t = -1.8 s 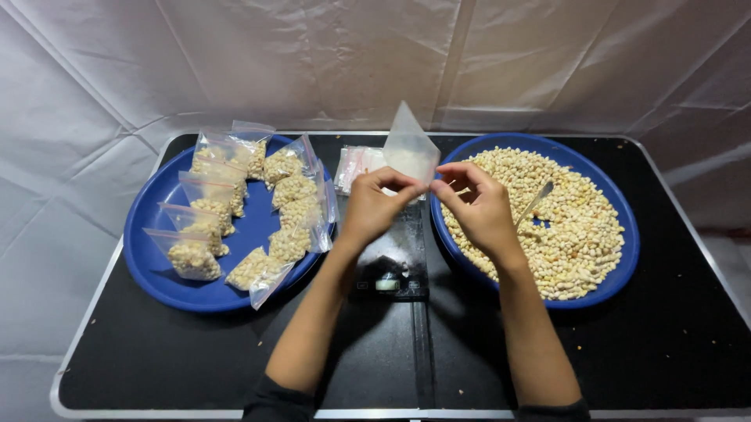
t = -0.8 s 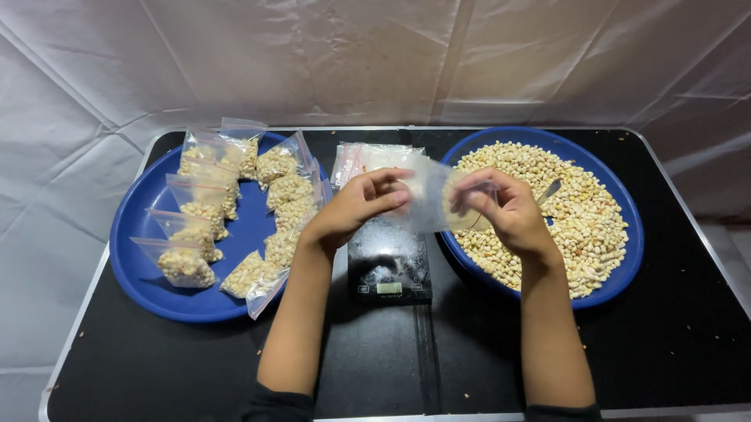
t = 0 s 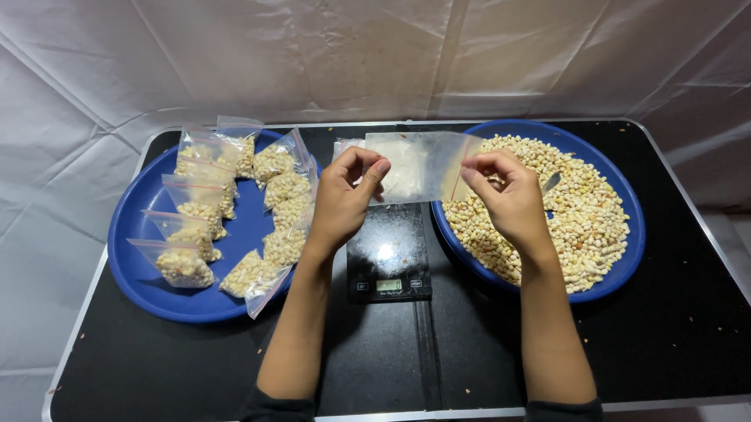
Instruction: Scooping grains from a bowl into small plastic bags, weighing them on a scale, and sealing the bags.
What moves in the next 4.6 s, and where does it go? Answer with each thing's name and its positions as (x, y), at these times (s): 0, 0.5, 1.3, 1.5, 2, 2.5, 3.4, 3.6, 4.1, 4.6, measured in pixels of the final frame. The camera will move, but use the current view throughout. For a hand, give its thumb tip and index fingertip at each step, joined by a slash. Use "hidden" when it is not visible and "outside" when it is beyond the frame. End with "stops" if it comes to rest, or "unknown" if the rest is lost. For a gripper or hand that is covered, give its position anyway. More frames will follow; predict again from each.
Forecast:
small clear zip bag: (420, 168) (417, 174) (417, 171) (414, 171) (422, 162) (419, 169) (436, 185) (426, 198) (400, 190) (389, 208)
left hand: (386, 160)/(386, 164) (395, 168)/(389, 171) (384, 163)/(383, 167) (383, 162)/(377, 171) (385, 184)/(380, 157) (384, 188)/(383, 159) (451, 228)/(445, 155) (457, 216)/(434, 155) (416, 186)/(386, 144) (412, 210)/(386, 168)
right hand: (463, 171)/(465, 163) (452, 171)/(459, 168) (463, 177)/(470, 182) (462, 181)/(469, 186) (472, 172)/(477, 173) (473, 171)/(478, 167) (436, 196)/(438, 186) (445, 190)/(447, 177) (542, 167)/(569, 161) (587, 154)/(574, 167)

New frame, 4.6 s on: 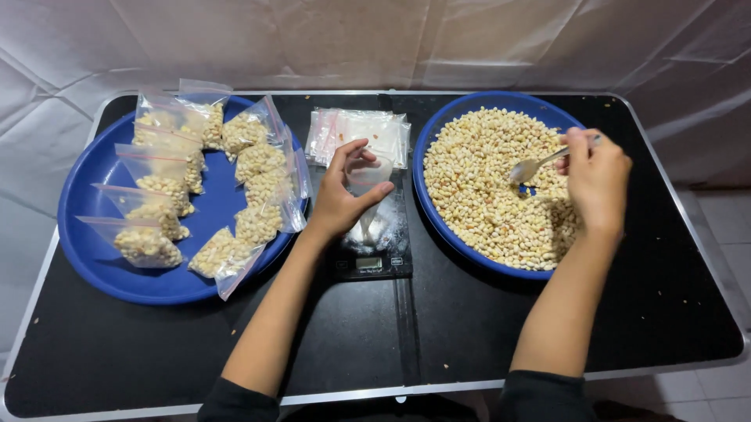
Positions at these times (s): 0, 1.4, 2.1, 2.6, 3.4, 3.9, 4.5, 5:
small clear zip bag: (368, 185) (377, 189) (380, 189) (388, 190) (387, 193) (377, 193) (367, 195) (356, 195)
metal spoon: (549, 158) (533, 158) (532, 161) (511, 149) (413, 171) (458, 153) (534, 174) (536, 180)
left hand: (393, 187)/(365, 142) (402, 198)/(376, 150) (405, 200)/(378, 149) (411, 201)/(385, 151) (416, 207)/(384, 149) (401, 207)/(369, 152) (389, 209)/(353, 161) (378, 209)/(346, 164)
right hand: (574, 130)/(560, 144) (575, 139)/(553, 151) (570, 140)/(550, 152) (554, 121)/(533, 136) (444, 136)/(432, 160) (525, 120)/(503, 134) (566, 145)/(554, 161) (569, 167)/(593, 167)

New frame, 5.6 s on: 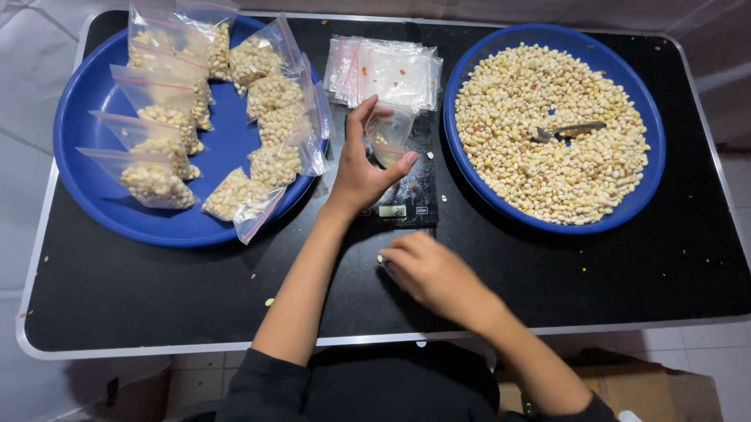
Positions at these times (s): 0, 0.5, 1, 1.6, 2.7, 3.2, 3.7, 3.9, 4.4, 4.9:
metal spoon: (568, 130) (568, 130) (568, 130) (568, 130) (568, 130) (568, 130) (568, 130) (568, 130) (568, 130) (590, 106)
left hand: (417, 155)/(375, 96) (416, 155)/(374, 97) (415, 155)/(373, 96) (417, 156)/(376, 96) (422, 163)/(382, 101) (421, 164)/(378, 100) (423, 163)/(380, 101) (421, 163)/(379, 100) (422, 164)/(388, 103) (421, 165)/(387, 103)
right hand: (395, 267)/(383, 257) (405, 251)/(393, 244) (435, 156)/(425, 149) (431, 158)/(426, 153) (455, 193)/(448, 176) (454, 199)/(449, 185) (414, 125)/(405, 116) (419, 121)/(412, 112) (592, 139)/(571, 124) (636, 118)/(622, 112)

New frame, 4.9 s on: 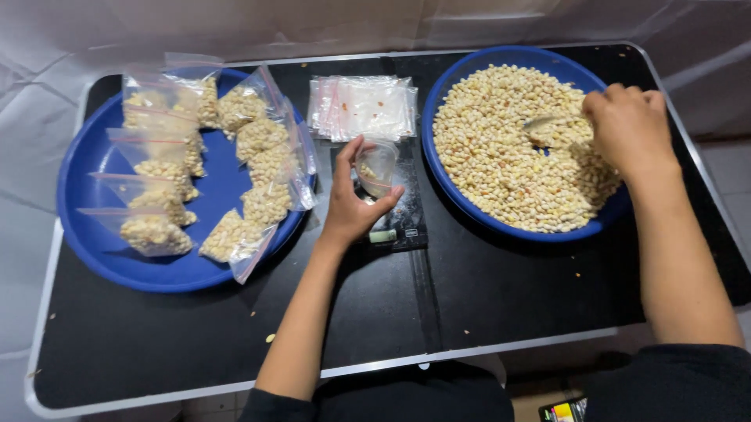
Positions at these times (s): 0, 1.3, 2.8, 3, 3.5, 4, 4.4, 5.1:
metal spoon: (559, 117) (540, 130) (561, 161) (560, 160) (521, 147) (417, 149) (403, 157) (518, 161)
right hand: (604, 123)/(590, 119) (564, 144)/(554, 135) (574, 163)/(578, 163) (576, 159)/(577, 172) (537, 142)/(537, 154) (426, 145)/(439, 143) (426, 165)/(427, 162) (536, 166)/(536, 166)

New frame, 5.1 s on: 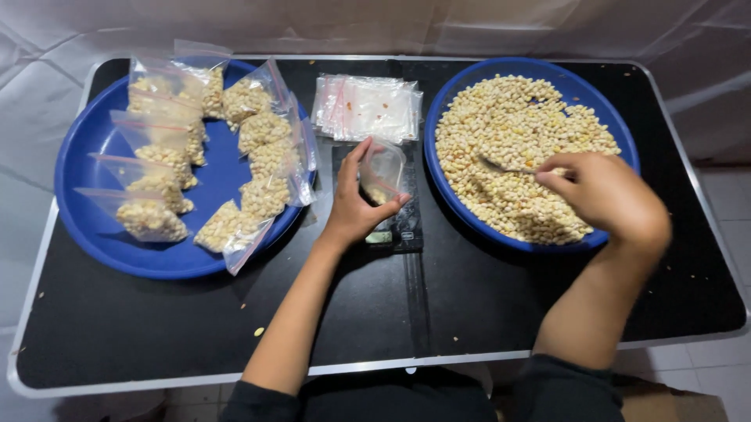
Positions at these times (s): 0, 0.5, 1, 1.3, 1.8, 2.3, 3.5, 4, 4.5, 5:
metal spoon: (521, 171) (483, 164) (527, 161) (544, 158) (525, 137) (538, 130) (414, 175) (493, 152) (523, 183) (488, 186)
right hand: (539, 177)/(538, 177) (500, 165)/(499, 170) (538, 170)/(542, 176) (568, 163)/(567, 179) (529, 142)/(532, 143) (555, 137)/(555, 140) (421, 185)/(426, 182) (503, 166)/(509, 152) (544, 183)/(549, 198) (507, 182)/(508, 193)

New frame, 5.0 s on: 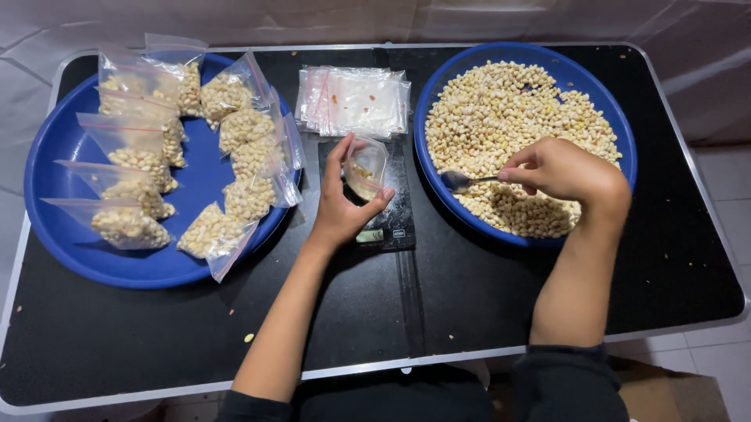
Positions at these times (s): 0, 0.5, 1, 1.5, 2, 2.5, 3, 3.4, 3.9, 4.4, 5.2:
metal spoon: (481, 179) (512, 156) (553, 165) (512, 149) (528, 137) (521, 127) (421, 153) (399, 166) (390, 165) (519, 109) (506, 131)
right hand: (500, 176)/(502, 186) (525, 154)/(533, 163) (576, 168)/(580, 170) (520, 150)/(523, 150) (541, 138)/(542, 146) (540, 128)/(539, 135) (436, 157)/(436, 153) (410, 173)/(411, 169) (405, 174)/(403, 172) (544, 119)/(543, 115) (523, 124)/(522, 132)

